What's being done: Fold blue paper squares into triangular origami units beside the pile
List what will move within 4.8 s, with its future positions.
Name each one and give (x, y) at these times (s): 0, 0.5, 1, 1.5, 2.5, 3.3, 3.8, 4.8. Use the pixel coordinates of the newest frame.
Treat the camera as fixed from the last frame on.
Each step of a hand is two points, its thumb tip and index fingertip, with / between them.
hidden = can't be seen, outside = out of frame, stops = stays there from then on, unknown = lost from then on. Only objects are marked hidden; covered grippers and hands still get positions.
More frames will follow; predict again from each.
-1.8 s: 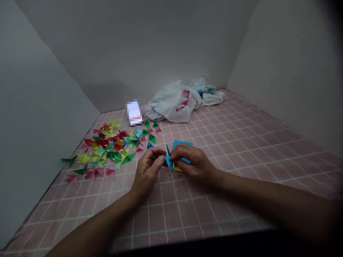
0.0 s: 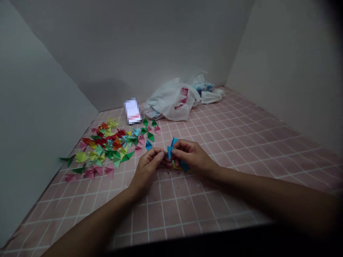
folded blue origami paper: (170, 151) (169, 153) (167, 152) (170, 151) (171, 149) (171, 153) (167, 158) (166, 155)
right hand: (169, 151)/(174, 155) (168, 155)/(173, 158) (169, 157)/(170, 159) (168, 155)/(174, 154) (170, 151)/(173, 153) (169, 153)/(174, 157) (167, 156)/(170, 159) (166, 159)/(170, 160)

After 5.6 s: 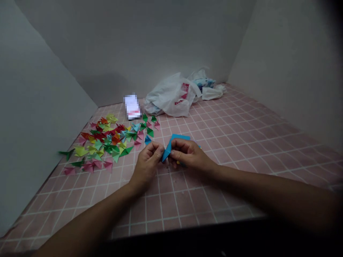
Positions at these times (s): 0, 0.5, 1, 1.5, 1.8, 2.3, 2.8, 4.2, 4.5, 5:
left hand: (165, 146)/(164, 153) (170, 153)/(168, 152) (168, 153)/(167, 148) (168, 153)/(167, 152) (166, 153)/(165, 151) (164, 150)/(165, 148) (166, 150)/(165, 154) stops
right hand: (167, 153)/(169, 155) (170, 151)/(175, 154) (169, 151)/(170, 150) (169, 152)/(170, 150) (171, 152)/(170, 155) (176, 153)/(171, 159) (173, 151)/(171, 153) (171, 151)/(172, 155) (172, 152)/(173, 157) (167, 150)/(170, 155)

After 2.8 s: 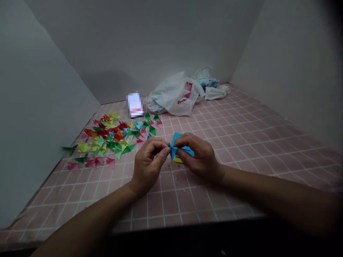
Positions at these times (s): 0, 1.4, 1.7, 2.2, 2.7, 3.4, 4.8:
folded blue origami paper: (173, 151) (170, 146) (170, 146) (170, 147) (172, 146) (173, 146) (170, 145)

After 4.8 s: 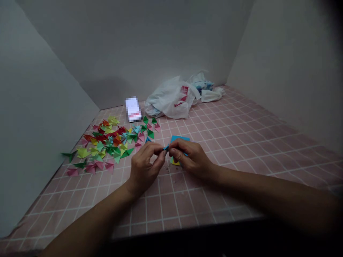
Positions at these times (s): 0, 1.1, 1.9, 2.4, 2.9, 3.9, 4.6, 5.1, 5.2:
folded blue origami paper: (166, 148) (167, 150) (168, 146) (169, 148) (167, 151) (168, 152) (166, 150) (165, 155) (166, 151)
right hand: (170, 150)/(171, 154) (168, 147)/(172, 152) (168, 150)/(170, 149) (167, 152)/(171, 152) (167, 152)/(173, 155) (167, 152)/(173, 158) stops

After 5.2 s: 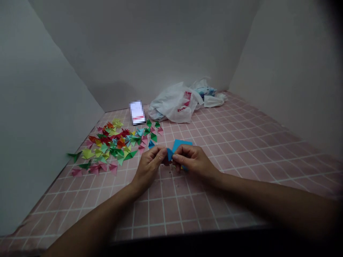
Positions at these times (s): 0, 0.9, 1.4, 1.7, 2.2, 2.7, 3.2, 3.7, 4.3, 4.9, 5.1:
left hand: (169, 151)/(169, 158) (174, 161)/(173, 164) (171, 154)/(169, 155) (172, 155)/(167, 154) (172, 155)/(167, 154) (173, 157)/(171, 157) (171, 157)/(169, 155) stops
right hand: (171, 157)/(176, 162) (172, 154)/(177, 160) (172, 152)/(174, 157) (173, 154)/(173, 156) (172, 155)/(173, 157) (174, 157)/(177, 161) stops

